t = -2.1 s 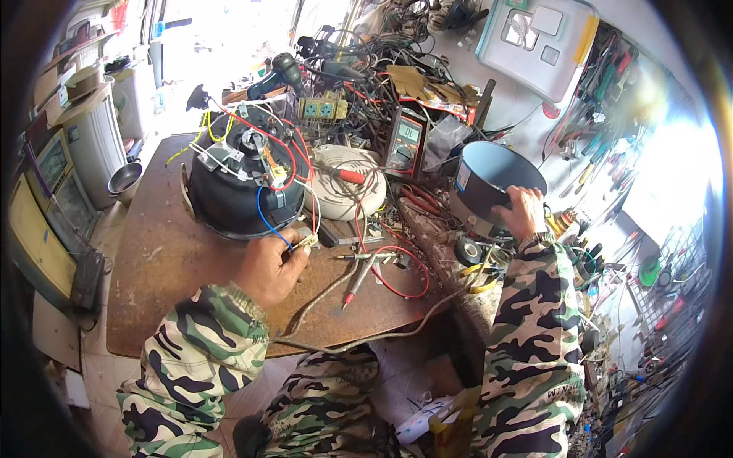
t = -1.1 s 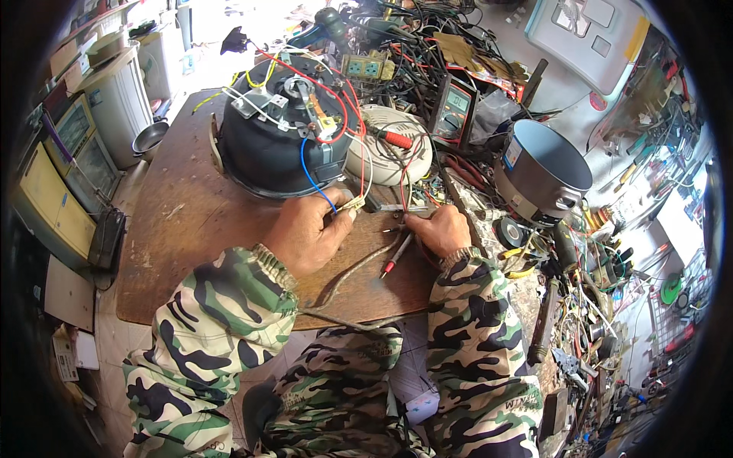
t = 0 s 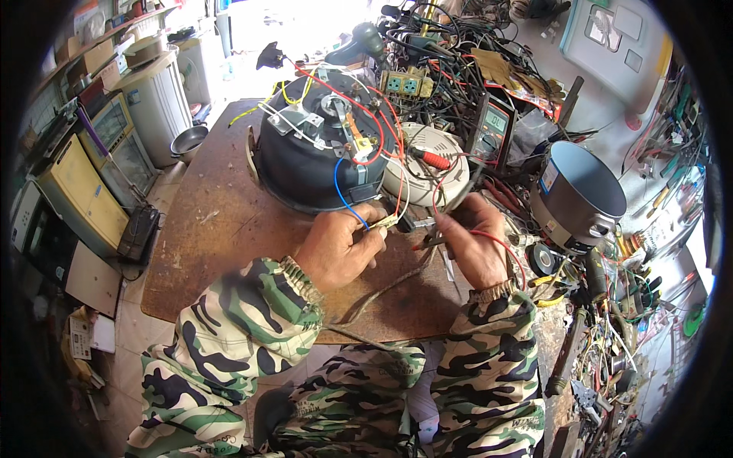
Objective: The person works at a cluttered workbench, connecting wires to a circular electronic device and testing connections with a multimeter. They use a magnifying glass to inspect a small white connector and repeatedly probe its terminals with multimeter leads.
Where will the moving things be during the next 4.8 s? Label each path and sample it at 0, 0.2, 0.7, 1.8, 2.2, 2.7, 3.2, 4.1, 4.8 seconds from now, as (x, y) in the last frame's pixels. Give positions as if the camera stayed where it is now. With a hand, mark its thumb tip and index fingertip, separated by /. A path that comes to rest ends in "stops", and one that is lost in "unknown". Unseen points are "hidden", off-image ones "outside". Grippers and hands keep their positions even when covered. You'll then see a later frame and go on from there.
multimeter test probes: (441, 229) (429, 229) (425, 217) (433, 219) (434, 219) (433, 220) (432, 221) (432, 223) (441, 220)
right hand: (435, 221)/(441, 212) (416, 243)/(414, 227) (408, 236)/(411, 228) (425, 209)/(409, 208) (423, 211)/(405, 212) (422, 210)/(405, 213) (422, 211)/(405, 212) (422, 215)/(404, 215) (434, 211)/(419, 211)

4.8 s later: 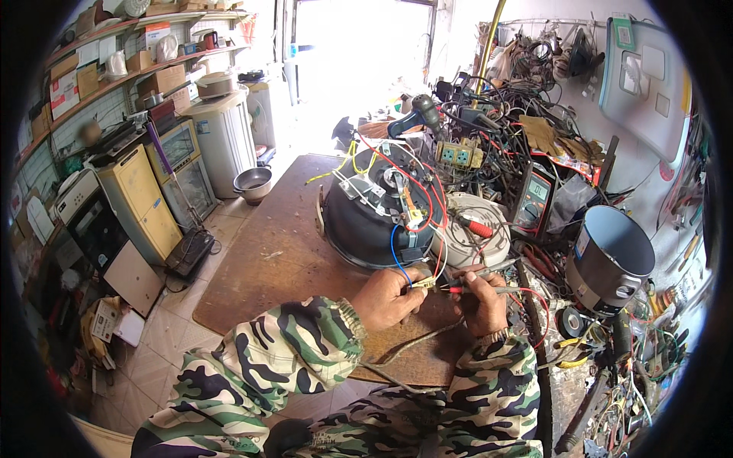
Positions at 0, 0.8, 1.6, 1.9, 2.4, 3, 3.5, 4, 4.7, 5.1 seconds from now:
multimeter test probes: (473, 282) (495, 277) (502, 274) (502, 280) (495, 276) (494, 273) (493, 278) (487, 276) (490, 279) (483, 277)
left hand: (424, 293)/(427, 293) (331, 291)/(330, 280) (291, 176)/(295, 181) (306, 193)/(308, 200) (303, 207)/(305, 212) (302, 201)/(304, 208) (306, 204)/(310, 210) (297, 198)/(303, 205) (288, 180)/(299, 192) (285, 191)/(294, 202)
right hand: (469, 273)/(457, 273) (498, 262)/(496, 270) (517, 259)/(510, 268) (508, 268)/(507, 271) (507, 267)/(500, 273) (513, 263)/(498, 269) (505, 266)/(494, 273) (503, 264)/(492, 271) (501, 266)/(492, 273) (494, 265)/(485, 274)

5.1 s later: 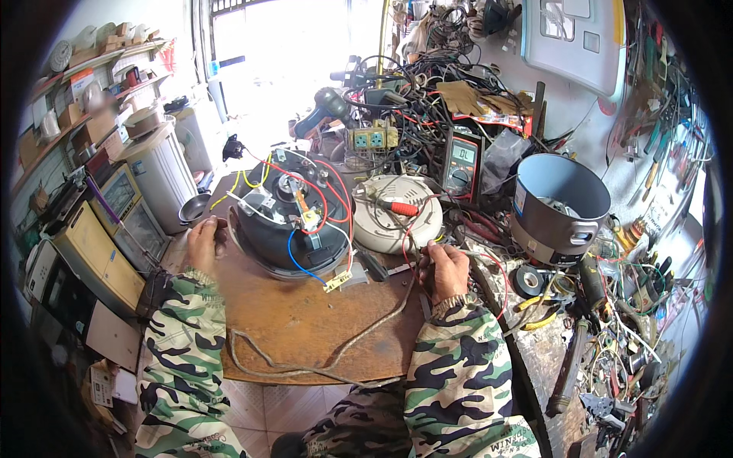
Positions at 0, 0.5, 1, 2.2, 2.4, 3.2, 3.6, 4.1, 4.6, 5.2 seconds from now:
gray rice cooker shell: (560, 206) (560, 206) (560, 206) (560, 206) (560, 206) (559, 208) (581, 196) (600, 207) (594, 208) (571, 210)
braided power cord: (292, 370) (292, 370) (292, 370) (311, 365) (311, 365) (309, 366) (309, 366) (339, 329) (480, 312) outside
left hand: (211, 216)/(223, 225) (207, 217)/(219, 223) (197, 197)/(205, 199) (196, 206)/(208, 209) (195, 206)/(207, 210) (162, 205)/(175, 207) (459, 342)/(455, 337) (540, 283)/(526, 270) (539, 246)/(533, 248) (100, 263)/(114, 224)
right hand: (432, 242)/(425, 253) (425, 242)/(420, 252) (406, 274)/(408, 281) (511, 337)/(508, 324) (508, 320)/(507, 312) (560, 236)/(569, 215) (590, 217)/(603, 200) (603, 233)/(614, 215) (596, 228)/(607, 211) (577, 222)/(586, 183)

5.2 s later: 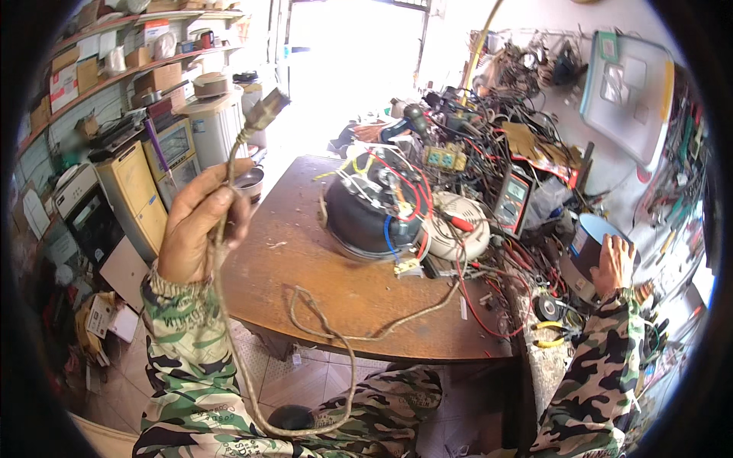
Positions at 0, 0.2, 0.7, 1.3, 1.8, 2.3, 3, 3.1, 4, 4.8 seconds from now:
braided power cord: (309, 426) (317, 403) (321, 355) (323, 320) (319, 320) (311, 330) (323, 345) stops
black power inlet socket: (341, 147) (348, 143) (364, 134) (360, 138) (360, 136) (356, 135) (343, 150) stops
left hand: (225, 192)/(247, 164) (247, 172)/(259, 149) (321, 120)/(332, 119) (340, 135)/(347, 131) (345, 137)/(351, 129) (351, 135)/(358, 129) (288, 128)/(289, 112) (240, 107)/(248, 98) (214, 249)/(222, 246) (226, 260)/(231, 255)
right hand: (596, 269)/(610, 237) (537, 228)/(547, 195) (364, 152)/(382, 125) (369, 152)/(372, 131) (368, 151)/(369, 137) (363, 147)/(364, 135) (466, 212)/(474, 197) (477, 239)/(484, 227) (487, 319)/(489, 317) (468, 224)/(470, 222)

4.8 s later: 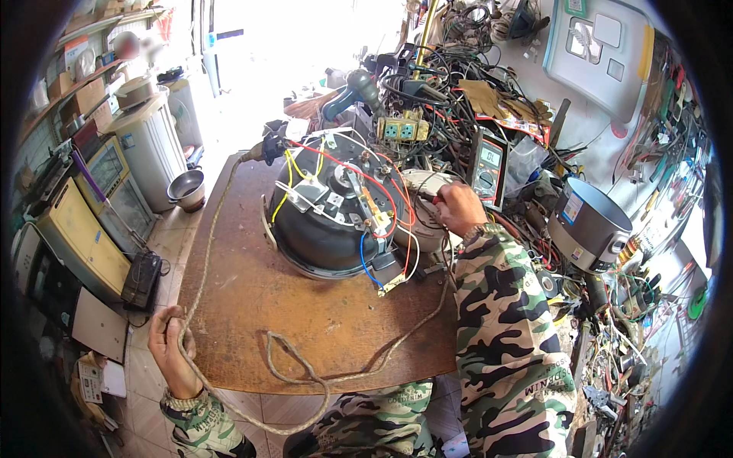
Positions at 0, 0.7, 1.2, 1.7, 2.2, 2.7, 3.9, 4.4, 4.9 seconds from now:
braided power cord: (321, 389) (321, 389) (322, 388) (323, 385) (313, 361) (312, 365) (316, 357) (315, 359) (323, 357)
red alligator clamp: (435, 199) (492, 223) (528, 240) stops
left hand: (171, 319)/(175, 309) (173, 318)/(175, 309) (174, 320)/(178, 312) (175, 319)/(177, 313) (173, 327)/(176, 321) (159, 332)/(180, 318) (213, 368)/(203, 327) (222, 383)/(206, 322) (221, 367)/(195, 313)
right hand: (441, 203)/(443, 201) (483, 189)/(489, 187) (433, 192)/(445, 189) (431, 179)/(442, 177) (424, 141)/(420, 138) (416, 143)/(416, 143) (394, 147)/(406, 148) (391, 144)/(403, 146) (401, 147)/(418, 142)

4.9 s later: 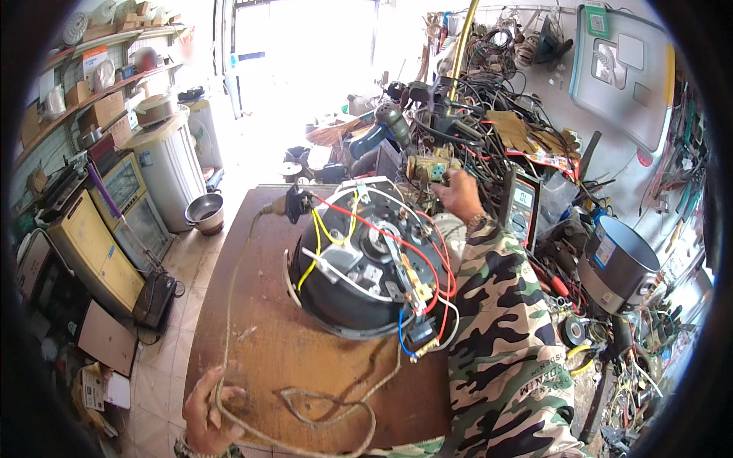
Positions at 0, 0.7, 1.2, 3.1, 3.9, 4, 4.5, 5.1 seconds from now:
braided power cord: (344, 406) (323, 431) (319, 428) (319, 420) stops
left hand: (239, 420)/(211, 362) (224, 395)/(209, 339) (228, 389)/(217, 341) (175, 325)/(190, 305) (164, 323)/(189, 305) (163, 323)/(187, 303) (161, 322)/(185, 303) (173, 326)/(195, 307)
right hand: (428, 188)/(446, 181) (471, 298)/(468, 301) (465, 304)/(466, 304) (399, 404)/(383, 328) (369, 383)/(407, 323) (369, 383)/(405, 324) (365, 384)/(395, 324) (366, 382)/(403, 325)

